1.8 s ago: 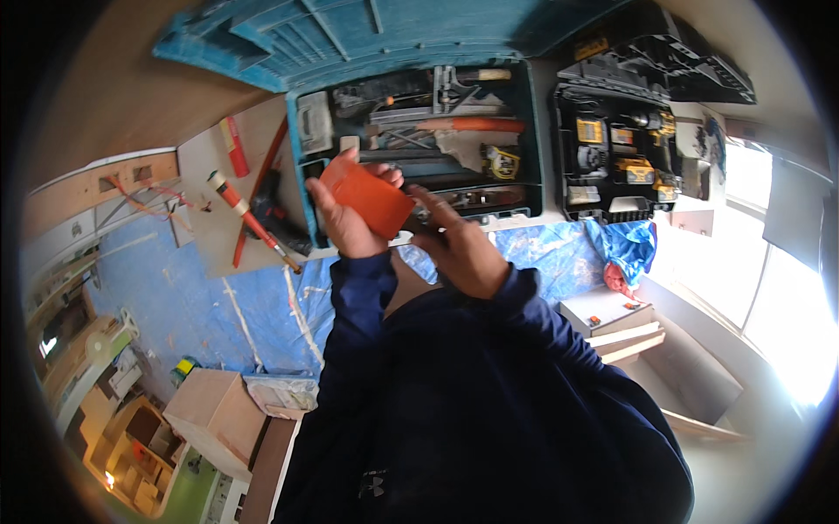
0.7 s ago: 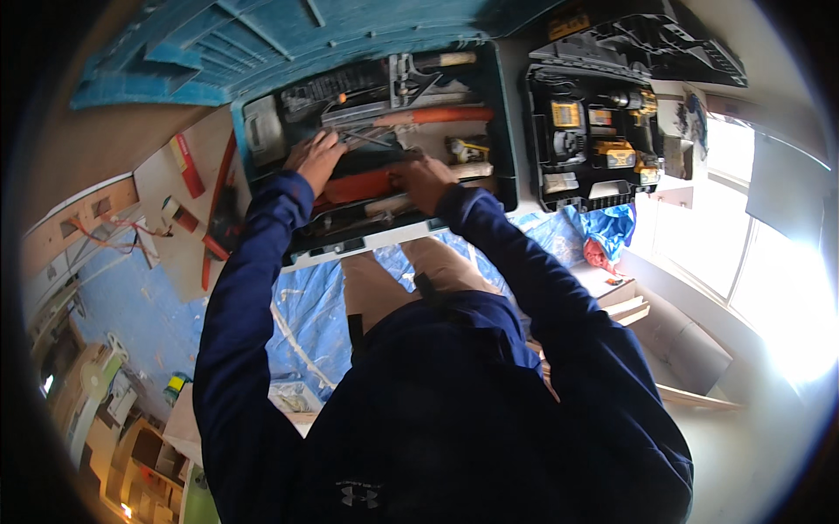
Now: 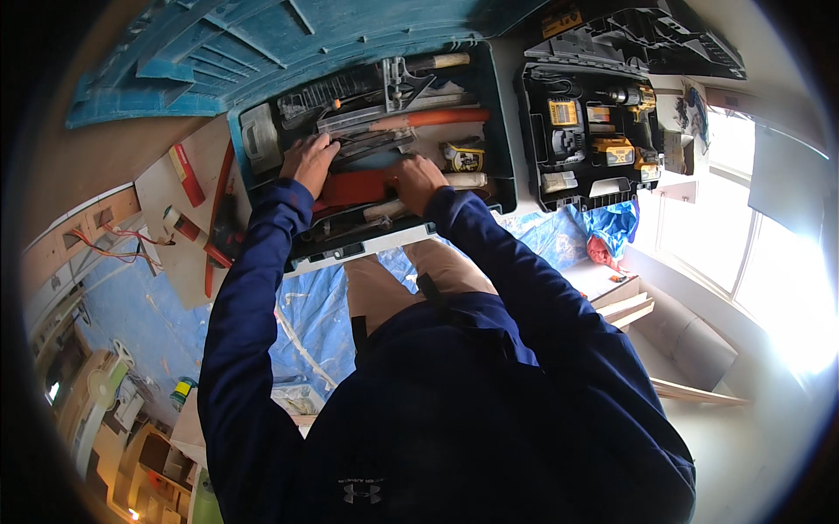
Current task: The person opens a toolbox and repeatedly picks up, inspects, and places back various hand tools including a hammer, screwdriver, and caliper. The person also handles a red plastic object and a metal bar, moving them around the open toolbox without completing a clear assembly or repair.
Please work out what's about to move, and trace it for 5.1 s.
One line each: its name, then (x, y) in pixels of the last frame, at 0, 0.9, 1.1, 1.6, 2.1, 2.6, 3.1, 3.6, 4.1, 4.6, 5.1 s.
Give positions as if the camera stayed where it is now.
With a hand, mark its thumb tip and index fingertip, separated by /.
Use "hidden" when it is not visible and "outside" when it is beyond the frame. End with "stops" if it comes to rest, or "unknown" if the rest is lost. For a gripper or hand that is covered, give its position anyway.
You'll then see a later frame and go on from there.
metal combination square: (396, 96) (396, 96) (396, 96) (396, 96) (396, 96) (394, 95) (314, 183) (296, 232) (320, 247) (357, 250) (368, 249)
yellow and black tape measure: (464, 156) (466, 146) (465, 139) (458, 135) (463, 139) (468, 142) stops
left hand: (327, 156)/(337, 147) (395, 186)/(392, 175) (395, 186)/(389, 174) (344, 168)/(338, 156) (272, 248)/(260, 242) (297, 181)/(282, 167) (328, 199)/(352, 185) (297, 251)/(321, 225) (319, 274)/(332, 254) (349, 275)/(349, 275) (342, 287)/(360, 275)
right hand: (398, 182)/(389, 181) (459, 154)/(467, 129) (464, 146)/(467, 131) (464, 128)/(464, 105) (436, 127)/(429, 107) (412, 96)/(426, 80) (372, 201)/(381, 170) (336, 264)/(350, 199) (375, 276)/(356, 246) (373, 295)/(373, 272) (381, 290)/(383, 267)

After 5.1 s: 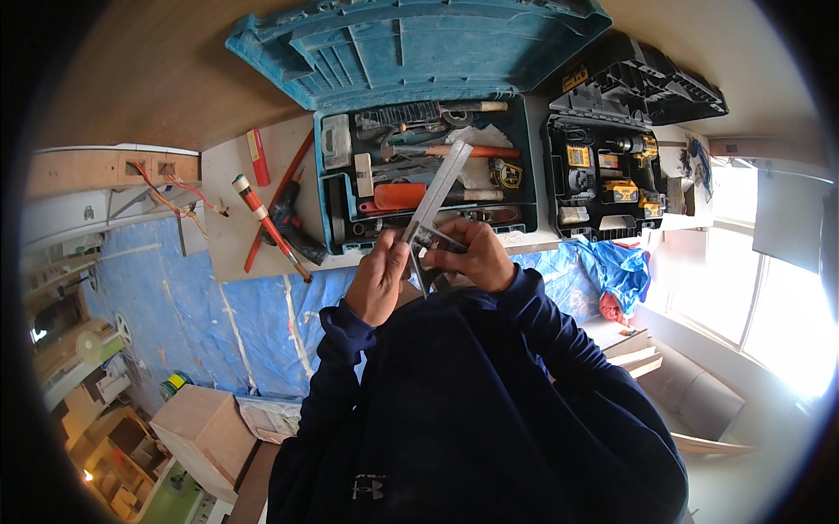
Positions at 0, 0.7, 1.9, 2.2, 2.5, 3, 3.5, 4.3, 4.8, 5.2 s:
metal combination square: (426, 216) (438, 207) (430, 233) (434, 228) (442, 228) (439, 237) (439, 237) (444, 237) (448, 237) (464, 230)
left hand: (401, 241)/(412, 244) (404, 273)/(410, 264) (392, 287)/(410, 280) (394, 288)/(412, 278) (399, 292)/(415, 278) (396, 296)/(412, 285) (396, 300)/(411, 285) (400, 301)/(413, 285) (401, 300)/(414, 290) (413, 277)/(419, 267)
right hand: (429, 254)/(431, 242) (455, 219)/(456, 207) (460, 224)/(455, 228) (465, 214)/(464, 218) (485, 197)/(481, 202) (483, 208)/(483, 198) (481, 216)/(479, 205) (485, 219)/(480, 210) (487, 223)/(485, 217) (507, 219)/(498, 219)

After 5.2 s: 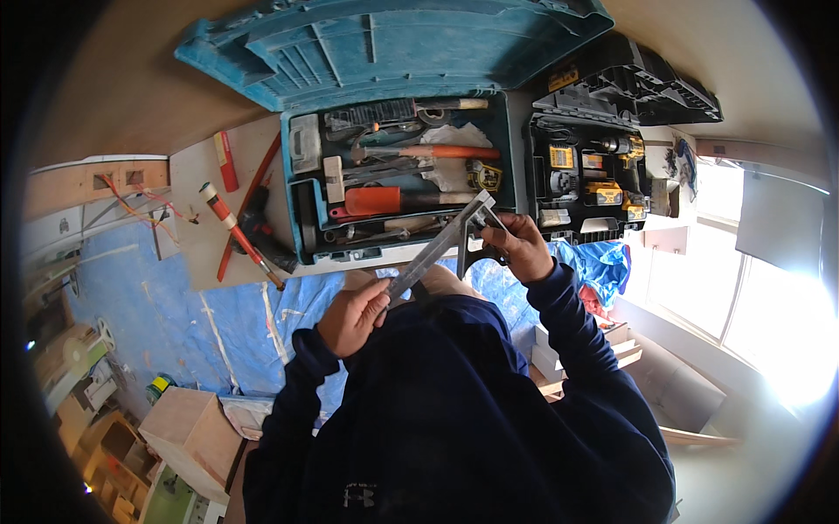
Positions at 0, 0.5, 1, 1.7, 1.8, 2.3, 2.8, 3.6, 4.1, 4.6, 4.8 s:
metal combination square: (439, 245) (429, 135) (407, 122) (424, 140) (425, 140) (426, 133) (431, 134) (407, 137) stops
claw hammer with orange handle: (427, 152) (427, 152) (427, 152) (417, 154) (417, 154) (415, 150) (418, 149) (348, 208) (348, 223) (340, 235) (337, 235)
left hand: (386, 295)/(392, 282) (357, 134)/(352, 120) (339, 125)/(334, 116) (365, 171)/(357, 158) (365, 168)/(356, 157) (360, 147)/(349, 142) (365, 148)/(356, 135) (246, 248)/(242, 241) (251, 266)/(251, 261) (246, 283)/(247, 276) (240, 283)/(244, 276)
right hand: (486, 233)/(476, 232) (475, 143)/(471, 142) (485, 142)/(485, 139) (481, 146)/(485, 138) (481, 142)/(485, 136) (477, 139)/(478, 136) (479, 142)/(479, 134) (471, 143)/(479, 137) (470, 187)/(485, 161) (481, 201)/(488, 175) (493, 191)/(490, 169)

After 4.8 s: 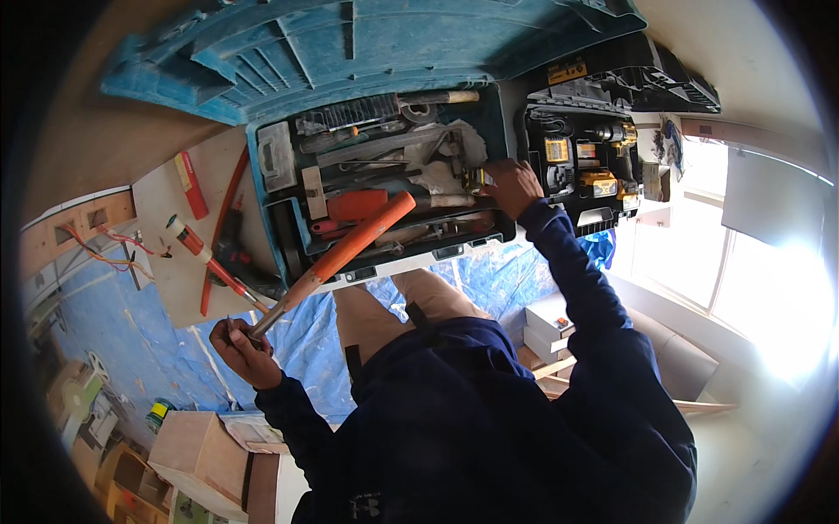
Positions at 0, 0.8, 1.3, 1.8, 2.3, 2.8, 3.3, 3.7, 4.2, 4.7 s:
claw hammer with orange handle: (328, 266) (407, 157) (412, 149) stops
red-handled tool with tape bands and metal shaft: (216, 267) (216, 267) (216, 267) (216, 267) (216, 267) (225, 260) (198, 336) (230, 329) (293, 318) (450, 351)
left hand: (228, 331)/(230, 319) (331, 145)/(322, 150) (341, 152)/(327, 142) (337, 194)/(315, 159) (339, 189)/(329, 166) (218, 227)/(199, 230) (152, 322)/(166, 294) (169, 306)/(179, 285) (215, 274)/(245, 271) (375, 337)/(419, 332)
right hand: (486, 190)/(482, 167) (466, 166)/(471, 126) (431, 155)/(418, 141) (426, 151)/(412, 135) (433, 145)/(432, 125) (386, 225)/(387, 203) (284, 310)/(279, 287) (267, 332)/(273, 318) (402, 334)/(403, 330) (563, 352)/(548, 351)

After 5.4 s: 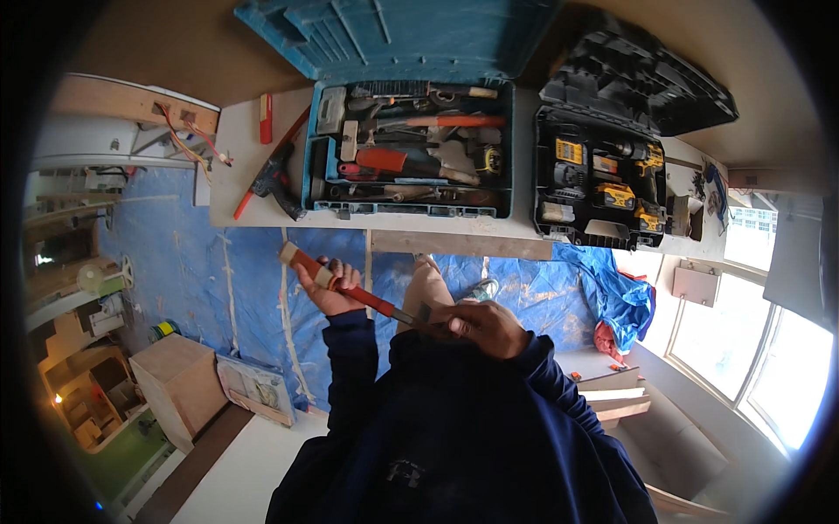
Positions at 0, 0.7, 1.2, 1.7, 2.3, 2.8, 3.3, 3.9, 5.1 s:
red-handled tool with tape bands and metal shaft: (357, 293) (310, 280) (306, 284) (304, 280) (305, 285) (303, 283) (310, 219) (336, 177) (309, 230)
long metal file with red and black handle: (400, 179) (400, 179) (400, 179) (400, 179) (428, 190) (417, 171) (470, 131) (437, 195) (439, 241)
left hand: (294, 268)/(322, 261) (258, 261)/(281, 252) (257, 265)/(279, 260) (258, 261)/(280, 253) (258, 269)/(278, 260) (257, 269)/(277, 259) (251, 219)/(272, 196) (277, 176)/(312, 148) (242, 242)/(266, 215)
right hand: (453, 326)/(442, 310) (384, 192)/(383, 183) (371, 200)/(378, 181) (369, 181)/(365, 167) (357, 183)/(356, 179) (341, 167)/(341, 155) (538, 107)/(538, 108) (526, 189)/(523, 189) (526, 209)/(516, 208)

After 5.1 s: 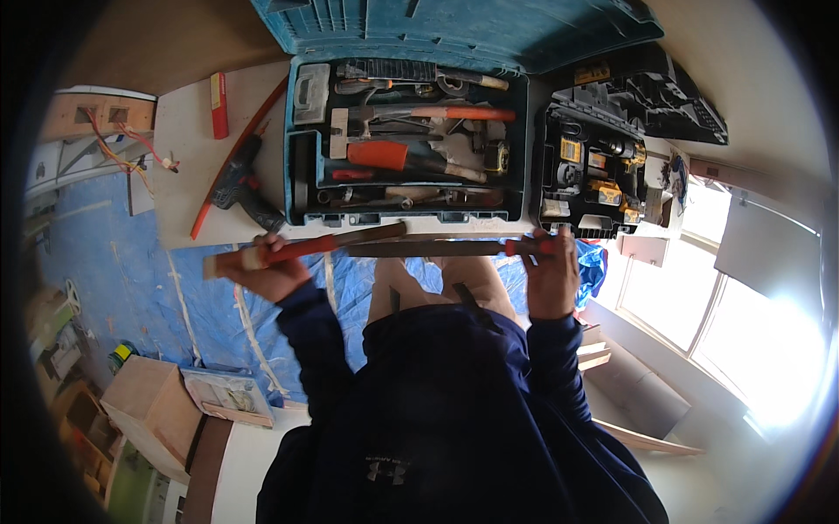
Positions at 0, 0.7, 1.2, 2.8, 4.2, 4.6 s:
red-handled tool with tape bands and metal shaft: (302, 249) (293, 276) (291, 286) (304, 286) (312, 272) (324, 259)
left hand: (219, 276)/(245, 238) (224, 272)/(249, 256) (223, 284)/(248, 272) (239, 276)/(262, 260) (250, 264)/(269, 249) (283, 243)/(302, 234)
right hand: (568, 233)/(554, 228) (328, 120)/(332, 104) (351, 184)/(352, 173) (438, 98)/(443, 75) (453, 89)/(444, 77) (390, 192)/(387, 166)

